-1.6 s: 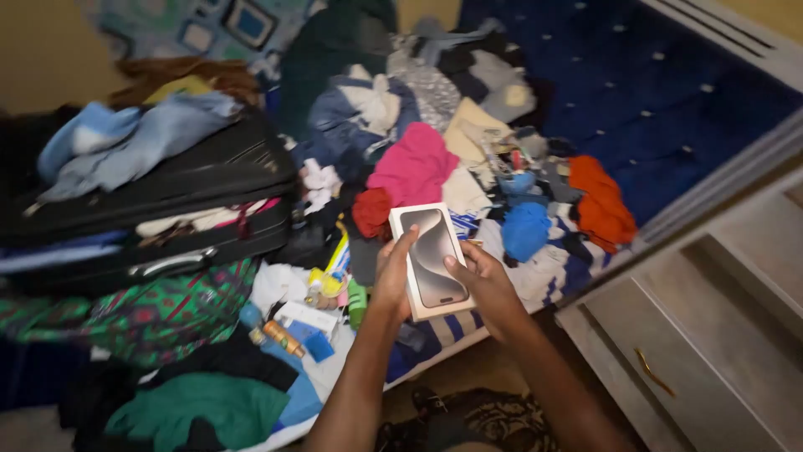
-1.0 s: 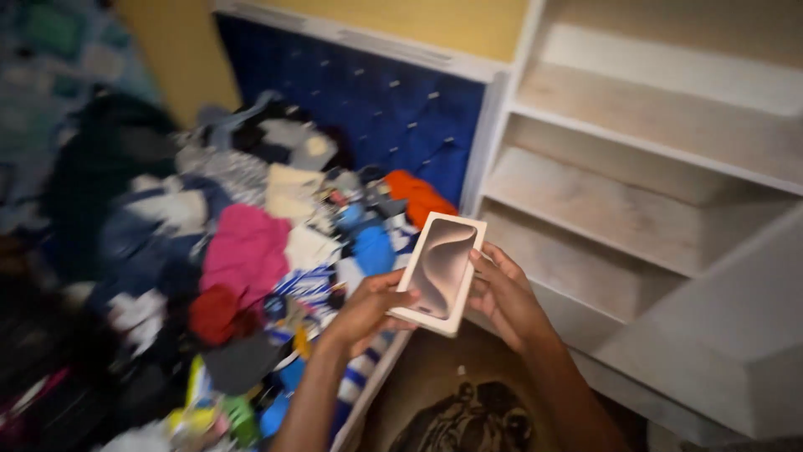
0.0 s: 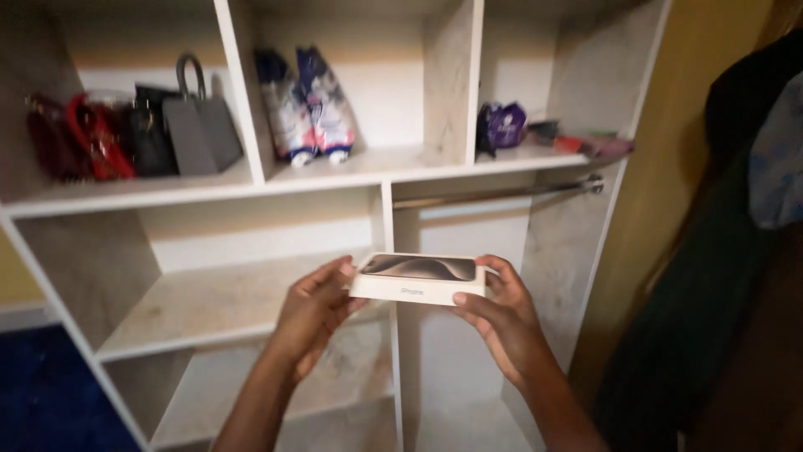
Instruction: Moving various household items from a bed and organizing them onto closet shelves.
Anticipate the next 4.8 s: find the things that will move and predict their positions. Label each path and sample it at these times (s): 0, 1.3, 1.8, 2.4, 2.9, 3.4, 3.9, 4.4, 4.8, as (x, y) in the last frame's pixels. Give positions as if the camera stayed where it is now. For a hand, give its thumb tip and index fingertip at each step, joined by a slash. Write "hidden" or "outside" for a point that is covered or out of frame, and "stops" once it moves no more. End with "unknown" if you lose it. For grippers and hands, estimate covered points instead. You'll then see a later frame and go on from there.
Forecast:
white iPhone box: (418, 277) (564, 147) (600, 114) (584, 124) (579, 124) (565, 124) hidden hidden hidden
left hand: (350, 271)/(355, 261) (479, 197)/(483, 165) (531, 168)/(534, 140) (513, 174)/(509, 156) (511, 175)/(509, 156) (497, 179)/(503, 155) (383, 262)/(382, 236) outside/(143, 418) outside
right hand: (459, 298)/(476, 265) (567, 154)/(622, 147) (601, 114)/(649, 102) (583, 134)/(617, 119) (584, 130)/(606, 120) (556, 137)/(566, 126) (449, 206)/(448, 202) (277, 332)/(274, 328) outside

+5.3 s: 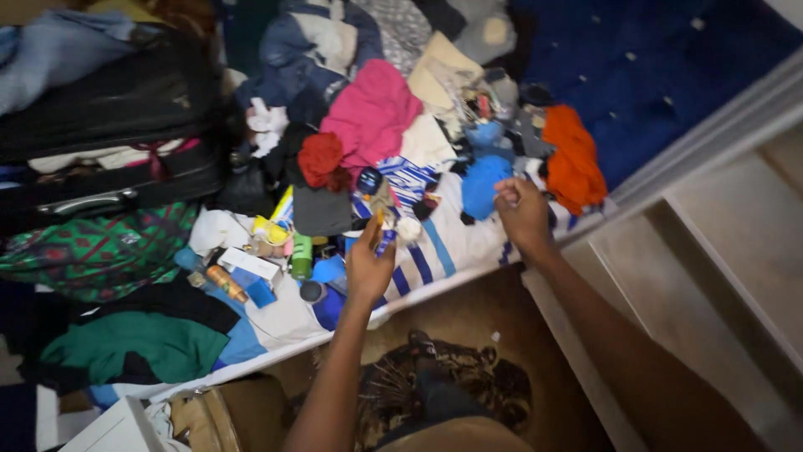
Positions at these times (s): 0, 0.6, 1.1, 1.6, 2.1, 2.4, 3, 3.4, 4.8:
small jar with grey lid: (311, 291) (311, 291) (311, 291) (311, 291) (313, 286) (317, 289) (308, 304) (308, 284) (294, 298)
blue hairbrush with handle: (329, 270) (329, 270) (329, 270) (329, 270) (329, 270) (329, 270) (325, 276) (327, 265) (355, 272)
translucent grey bottle: (351, 287) (351, 287) (351, 287) (351, 287) (351, 287) (351, 287) hidden hidden (327, 261)
left hand: (393, 242)/(376, 214) (317, 262)/(293, 248) (310, 254)/(291, 247) (307, 277)/(295, 271) (306, 281)/(295, 280) (322, 286)/(302, 284) (308, 299)/(294, 308) (292, 284)/(295, 278) (324, 262)/(320, 260)
right hand: (498, 199)/(496, 190) (405, 207)/(399, 205) (379, 222)/(375, 223) (369, 241)/(369, 245) (361, 253)/(356, 251) (344, 262)/(341, 256) (335, 275)/(337, 270) (333, 258)/(340, 257) (358, 250)/(369, 254)

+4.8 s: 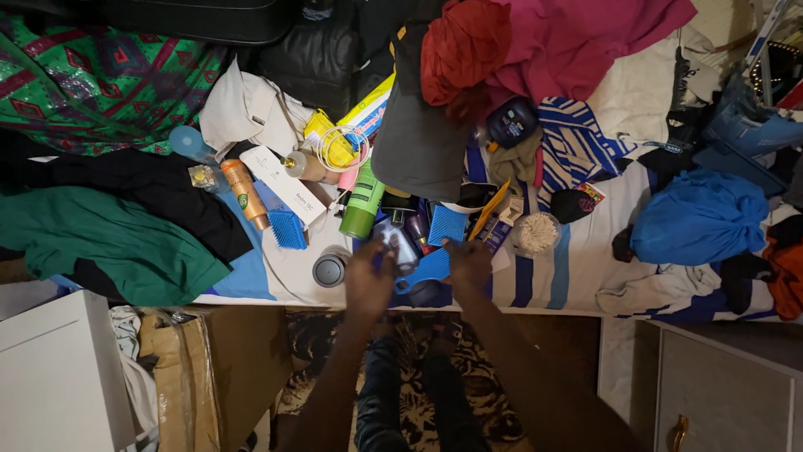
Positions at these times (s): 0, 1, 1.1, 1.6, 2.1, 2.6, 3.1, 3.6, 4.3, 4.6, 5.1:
blue hairbrush with handle: (428, 267) (441, 253) (455, 250) (479, 265) (482, 259) (511, 273) (614, 357) (665, 447) (548, 376) (497, 362) (429, 362)
blue square bristle pad: (447, 226) (427, 225) (416, 230) (401, 255) (414, 247) (434, 256) (476, 297) (522, 316) (528, 365) (492, 358) hidden
translucent grey bottle: (397, 245) (415, 285) stops
left hand: (394, 257)/(389, 246) (419, 237)/(412, 227) (401, 233)/(400, 226) (364, 209)/(389, 231) (406, 209)/(400, 220) (423, 213)/(416, 225) (456, 244)/(442, 252) (505, 252)/(503, 263) (486, 267)/(489, 273) (474, 278)/(469, 271) (377, 290)/(397, 283)
right hand: (446, 239)/(458, 250) (442, 252)/(451, 247) (462, 253)/(475, 255) (490, 278)/(489, 229) (502, 276)/(496, 243) (533, 299)/(518, 260) (649, 407)/(630, 338) outside/(671, 407) outside/(678, 438) (578, 413)/(582, 392) (420, 398)/(421, 350)

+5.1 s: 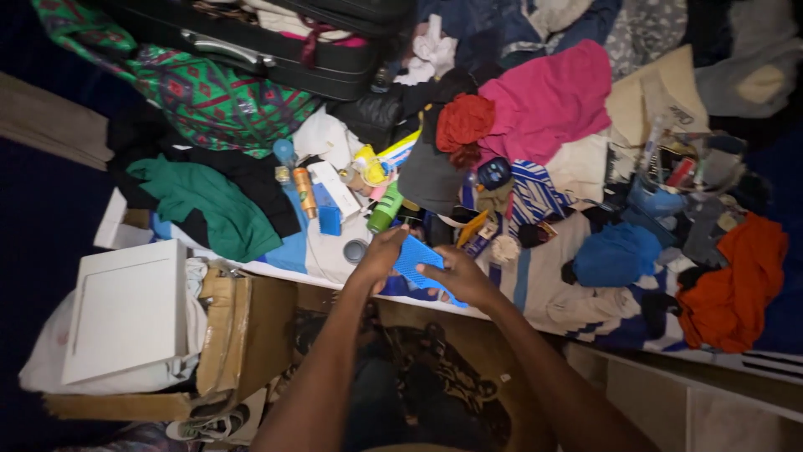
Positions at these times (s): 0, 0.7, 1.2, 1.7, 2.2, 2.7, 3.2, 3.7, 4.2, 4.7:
blue hairbrush with handle: (423, 266) (378, 231) (363, 231) (380, 234) (417, 231) (581, 265) outside hidden hidden hidden
blue square bristle brush: (330, 220) (330, 220) (328, 221) (325, 223) (357, 219) (518, 216) outside outside hidden hidden
left hand: (402, 226)/(411, 230) (316, 233)/(319, 232) (339, 233)/(323, 228) (339, 229)/(318, 234) (375, 219)/(360, 219) (541, 232)/(526, 212) outside outside unknown
right hand: (418, 266)/(420, 257) (375, 232)/(384, 230) (361, 234)/(371, 232) (380, 237)/(387, 235) (409, 233)/(416, 223) (570, 263)/(578, 239) outside outside unknown

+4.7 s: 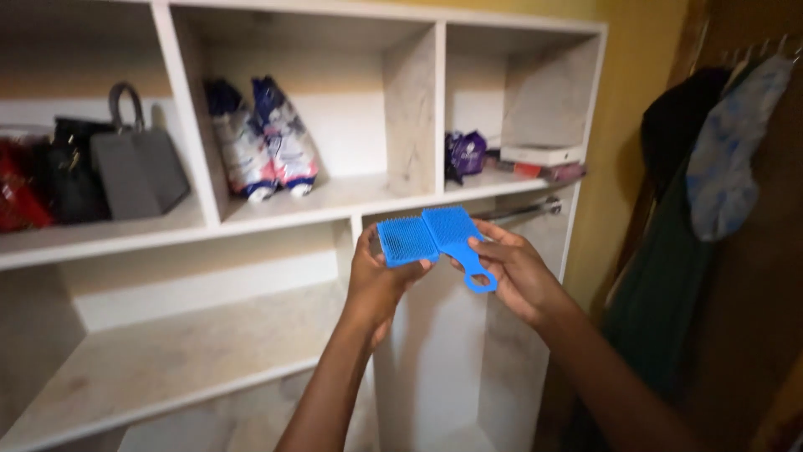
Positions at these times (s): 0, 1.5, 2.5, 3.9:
blue hairbrush with handle: (458, 241) (492, 165) stops
blue square bristle brush: (408, 240) (480, 191) (474, 192) (472, 209)
purple Softcare packet: (467, 152) (467, 152) (465, 147) (520, 106)
left hand: (429, 264)/(381, 229) (499, 200)/(453, 179) (489, 208)/(449, 176) (487, 224)/(450, 193)
right hand: (466, 240)/(458, 225) (483, 176)/(510, 179) (462, 155)/(454, 142) (461, 126)/(469, 133)

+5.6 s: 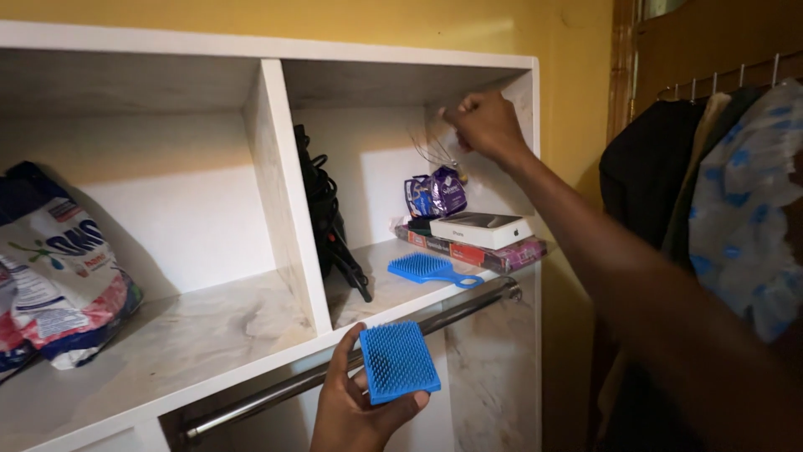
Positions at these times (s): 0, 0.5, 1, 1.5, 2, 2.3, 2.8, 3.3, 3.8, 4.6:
blue hairbrush with handle: (429, 270) (429, 270) (429, 270) (405, 267) (381, 248) (399, 257) (399, 257) (399, 257) hidden hidden
blue square bristle brush: (399, 360) (429, 359) (431, 354) (398, 360) (386, 370) (390, 352) (403, 267) (368, 247) (391, 255) (359, 251)
wire scalp massager: (438, 144) (482, 189) (485, 193) (489, 200) stops
left hand: (425, 395)/(363, 325) (455, 397)/(392, 319) (460, 395)/(396, 315) (428, 400)/(361, 321) (421, 408)/(345, 329) (427, 380)/(341, 312) (441, 329)/(354, 275) (408, 387)/(392, 328) (390, 397)/(372, 337) (382, 442)/(362, 382)
right hand: (444, 117)/(464, 128) (509, 167)/(502, 170) (447, 201)/(438, 198) (401, 270)/(409, 262) (390, 249)/(397, 240) (361, 248)/(377, 259) (396, 284)/(381, 233) (351, 253)/(367, 239) (362, 263)/(367, 257) (381, 247)/(379, 249)

